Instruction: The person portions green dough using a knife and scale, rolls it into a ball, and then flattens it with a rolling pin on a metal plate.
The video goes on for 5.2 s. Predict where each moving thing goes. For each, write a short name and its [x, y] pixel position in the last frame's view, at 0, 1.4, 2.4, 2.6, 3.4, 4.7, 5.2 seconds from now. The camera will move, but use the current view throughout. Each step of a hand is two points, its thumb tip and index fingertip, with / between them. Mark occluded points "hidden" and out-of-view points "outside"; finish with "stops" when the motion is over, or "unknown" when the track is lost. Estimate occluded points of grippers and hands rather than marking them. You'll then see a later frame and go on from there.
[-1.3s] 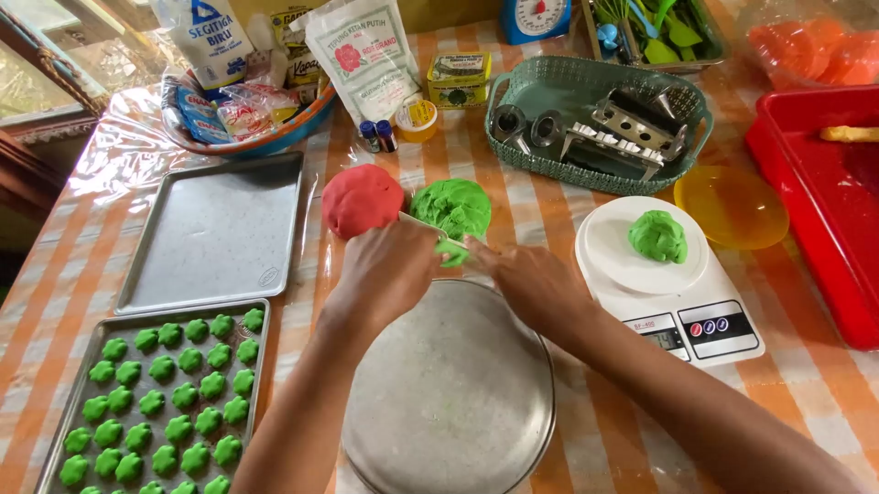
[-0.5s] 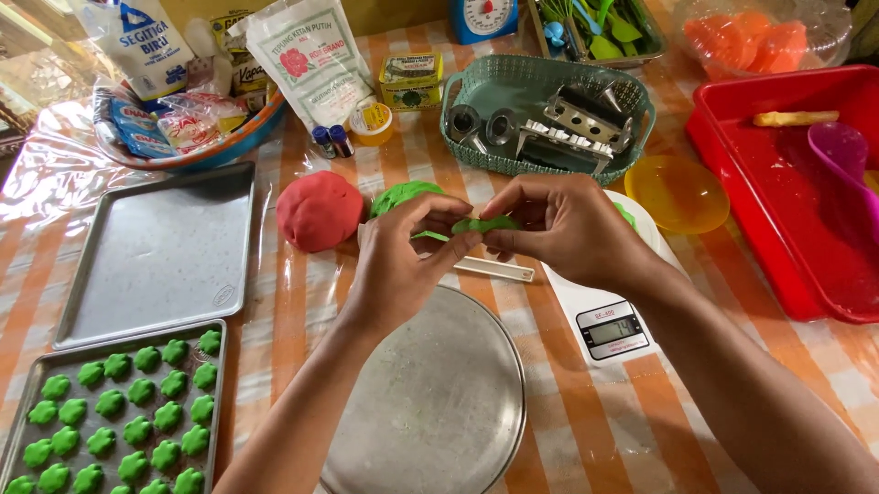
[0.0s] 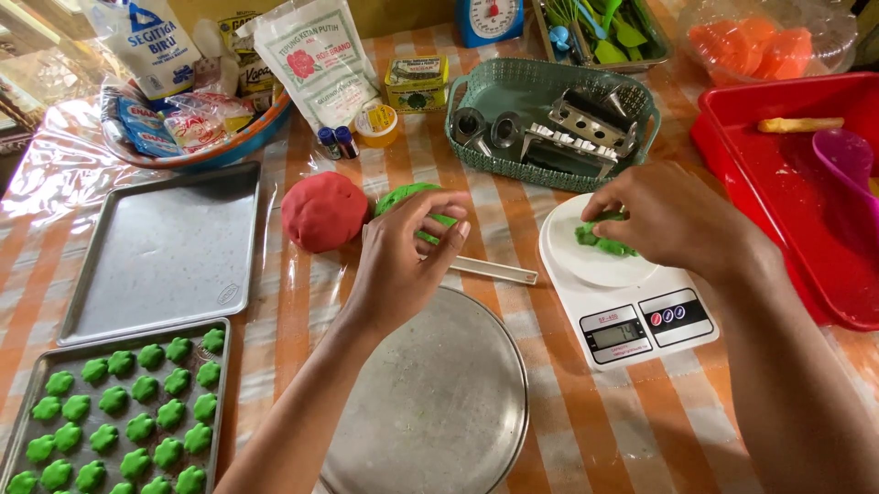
green dough portion: [617, 237] [617, 237] [617, 237] [617, 237] hidden [387, 244] [447, 242]
small green dough piece: [589, 232] [564, 238] [564, 238] [564, 238] [564, 233] hidden hidden
round metal plate: [420, 397] [420, 397] [442, 388] stops
left hand: [466, 222]/[468, 199] [445, 212]/[445, 195] [433, 349]/[397, 307] [429, 357]/[393, 310] [439, 309]/[407, 264] [433, 216]/[418, 226] [451, 223]/[450, 185]
right hand: [593, 230]/[586, 225] [575, 181]/[578, 167] [571, 196]/[581, 178] [574, 196]/[585, 177] [550, 245]/[551, 208] [483, 220]/[463, 216] [481, 173]/[409, 187]

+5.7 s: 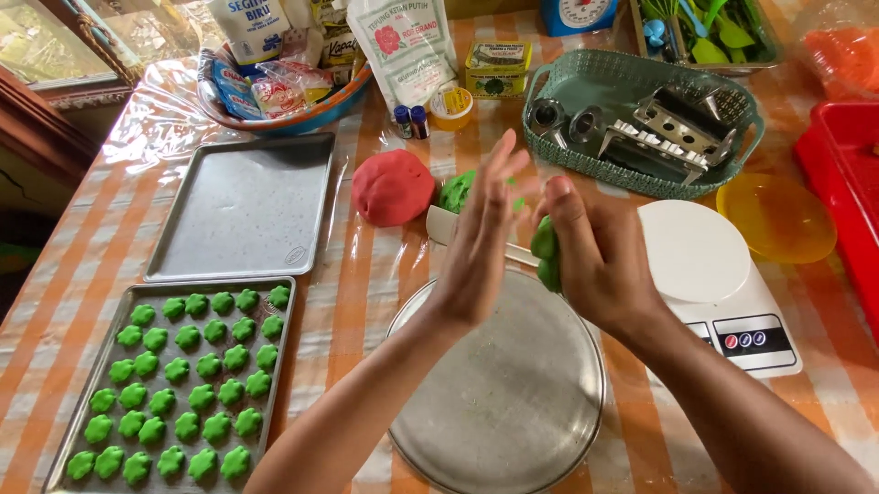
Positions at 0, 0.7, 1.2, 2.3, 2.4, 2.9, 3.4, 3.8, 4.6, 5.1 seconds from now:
green dough portion: [548, 252] [519, 248] [571, 240] [563, 241] [578, 244] [504, 230] [481, 213] [488, 242] [483, 183] [439, 208]
left hand: [497, 188]/[509, 133] [547, 218]/[556, 226] [588, 295]/[557, 140] [555, 232]/[576, 167] [534, 214]/[558, 183] [497, 165]/[532, 180] [506, 199]/[518, 174] [500, 167]/[511, 239] [389, 157]/[468, 145] [410, 151]/[437, 178]
right hand: [562, 180]/[543, 258] [548, 164]/[479, 204] [573, 156]/[559, 228] [562, 153]/[524, 178] [566, 166]/[543, 221] [552, 195]/[499, 190] [593, 145]/[562, 168] [547, 188]/[540, 200] [676, 152]/[665, 149] [532, 216]/[521, 227]

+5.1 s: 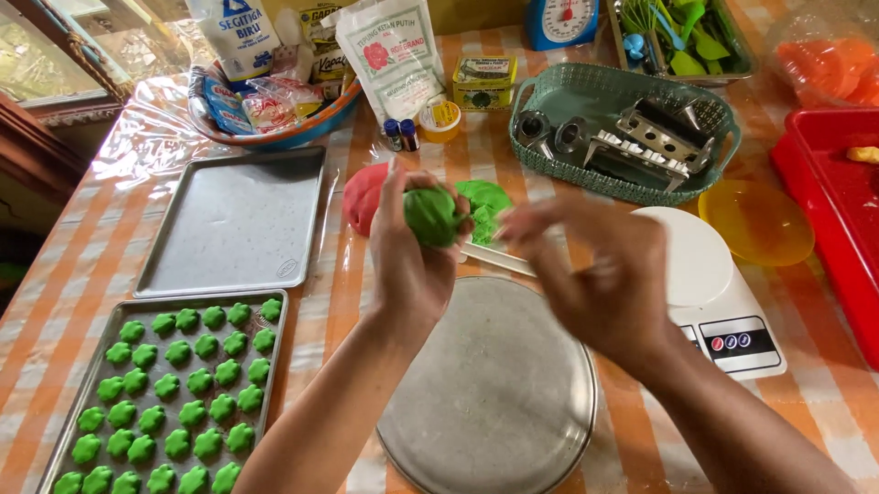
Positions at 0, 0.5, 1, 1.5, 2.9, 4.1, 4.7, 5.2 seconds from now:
white plastic spatula: [503, 259] [503, 259] [503, 259] [503, 259] [503, 259] [497, 256] [539, 192] [562, 227]
green dough portion: [430, 217] [456, 260] [475, 259] [459, 259] [468, 274] [441, 225] [462, 236] [482, 266]
left hand: [400, 162]/[427, 188] [391, 201]/[425, 150] [438, 216]/[448, 174] [415, 191]/[427, 151] [427, 216]/[443, 170] [430, 187]/[440, 171] [443, 184]/[481, 183] [448, 213]/[459, 169]
right hand: [519, 223]/[509, 234] [462, 276]/[450, 208] [489, 264]/[473, 197] [469, 285]/[469, 207] [479, 305]/[473, 217] [501, 264]/[515, 259] [520, 188]/[532, 175] [502, 274]/[489, 195]

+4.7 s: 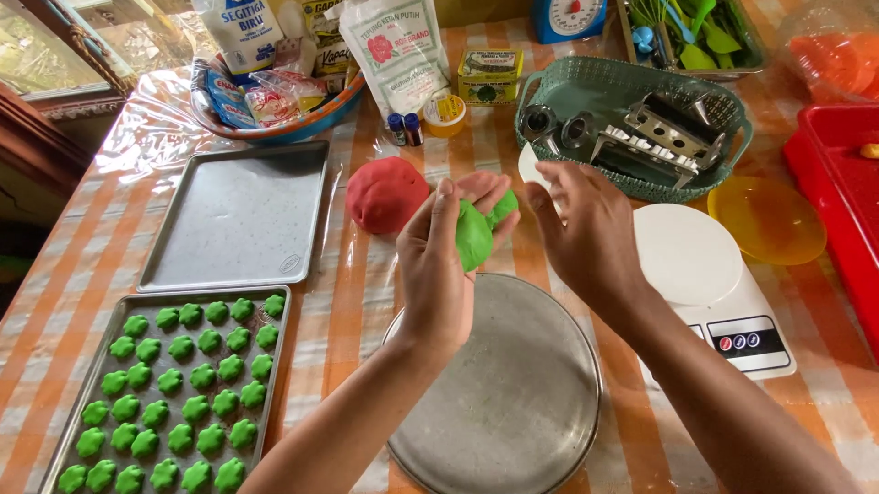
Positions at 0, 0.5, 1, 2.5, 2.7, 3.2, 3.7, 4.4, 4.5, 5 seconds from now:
white plastic spatula: [547, 189] [571, 226] stops
green dough portion: [468, 235] [489, 266] [510, 265] [518, 261] [506, 259] [510, 250] [521, 262] [471, 259] [504, 262] [527, 252]
left hand: [450, 181]/[488, 180] [455, 212]/[465, 166] [479, 226]/[494, 182] [491, 223]/[514, 166] [461, 206]/[489, 155] [501, 237]/[497, 192] [498, 243]/[513, 196] [426, 211]/[445, 148] [503, 230]/[485, 162] [517, 238]/[517, 179]
right hand: [528, 186]/[539, 172] [510, 275]/[496, 193] [531, 234]/[495, 170] [542, 289]/[503, 173] [529, 266]/[488, 152] [541, 205]/[497, 128] [550, 238]/[517, 128] [498, 301]/[467, 177] [529, 253]/[506, 136] [567, 228]/[534, 113]

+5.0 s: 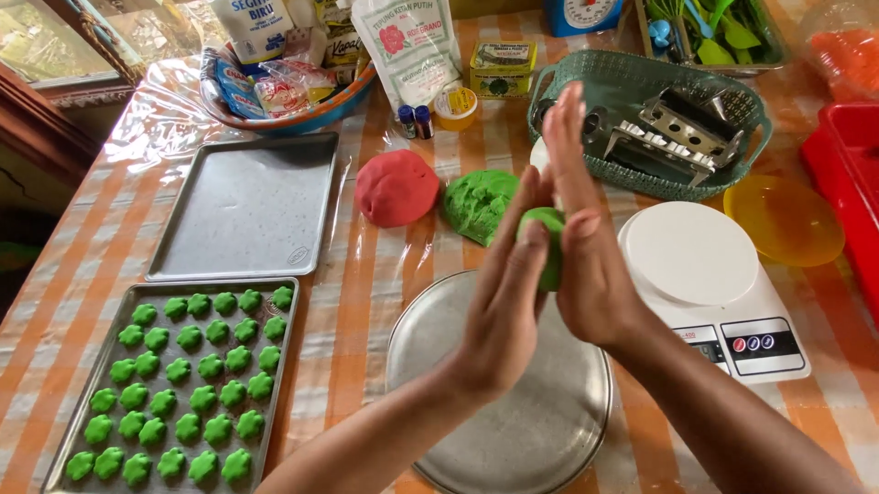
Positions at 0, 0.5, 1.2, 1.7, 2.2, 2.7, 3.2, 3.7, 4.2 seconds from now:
green dough portion: [544, 247] [544, 250] [510, 271] [510, 288] [512, 266] [529, 267] [528, 300] [534, 305] [516, 307]
left hand: [533, 232]/[533, 172] [542, 243]/[528, 176] [496, 241]/[500, 177] [499, 255]/[507, 167] [501, 232]/[504, 179] [507, 211]/[531, 148] [505, 234]/[508, 169] [523, 267]/[544, 242] [518, 272]/[520, 216]
right hand: [590, 223]/[555, 104] [581, 197]/[536, 116] [522, 316]/[502, 168] [519, 353]/[500, 176] [535, 306]/[505, 165] [548, 279]/[531, 149] [549, 359]/[525, 174] [566, 375]/[525, 176] [542, 358]/[502, 187]

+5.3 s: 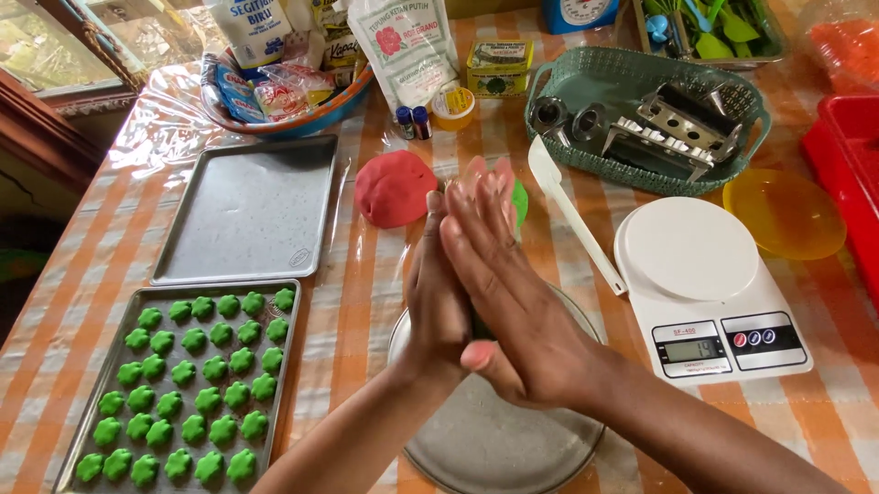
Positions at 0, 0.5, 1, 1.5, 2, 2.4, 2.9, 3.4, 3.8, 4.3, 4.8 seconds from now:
green dough portion: [478, 322] [473, 305] [480, 282] [482, 320] [477, 321] [520, 346] [537, 335] [552, 324] [522, 275] [516, 287] [511, 295]
left hand: [429, 207]/[481, 168] [429, 202]/[443, 147] [461, 223]/[461, 158] [503, 265]/[532, 195] [446, 242]/[460, 169] [509, 310]/[543, 225] [486, 392]/[471, 238] [477, 244]/[507, 188] [475, 215]/[519, 180] [473, 208]/[518, 172] [541, 331]/[528, 301]
right hand: [472, 360]/[448, 227] [482, 367]/[455, 225] [493, 334]/[466, 205] [477, 393]/[444, 225] [482, 398]/[451, 239] [540, 422]/[481, 221] [540, 373]/[483, 205] [585, 375]/[535, 179] [552, 296]/[513, 162] [494, 291]/[462, 209] [554, 190]/[515, 178]

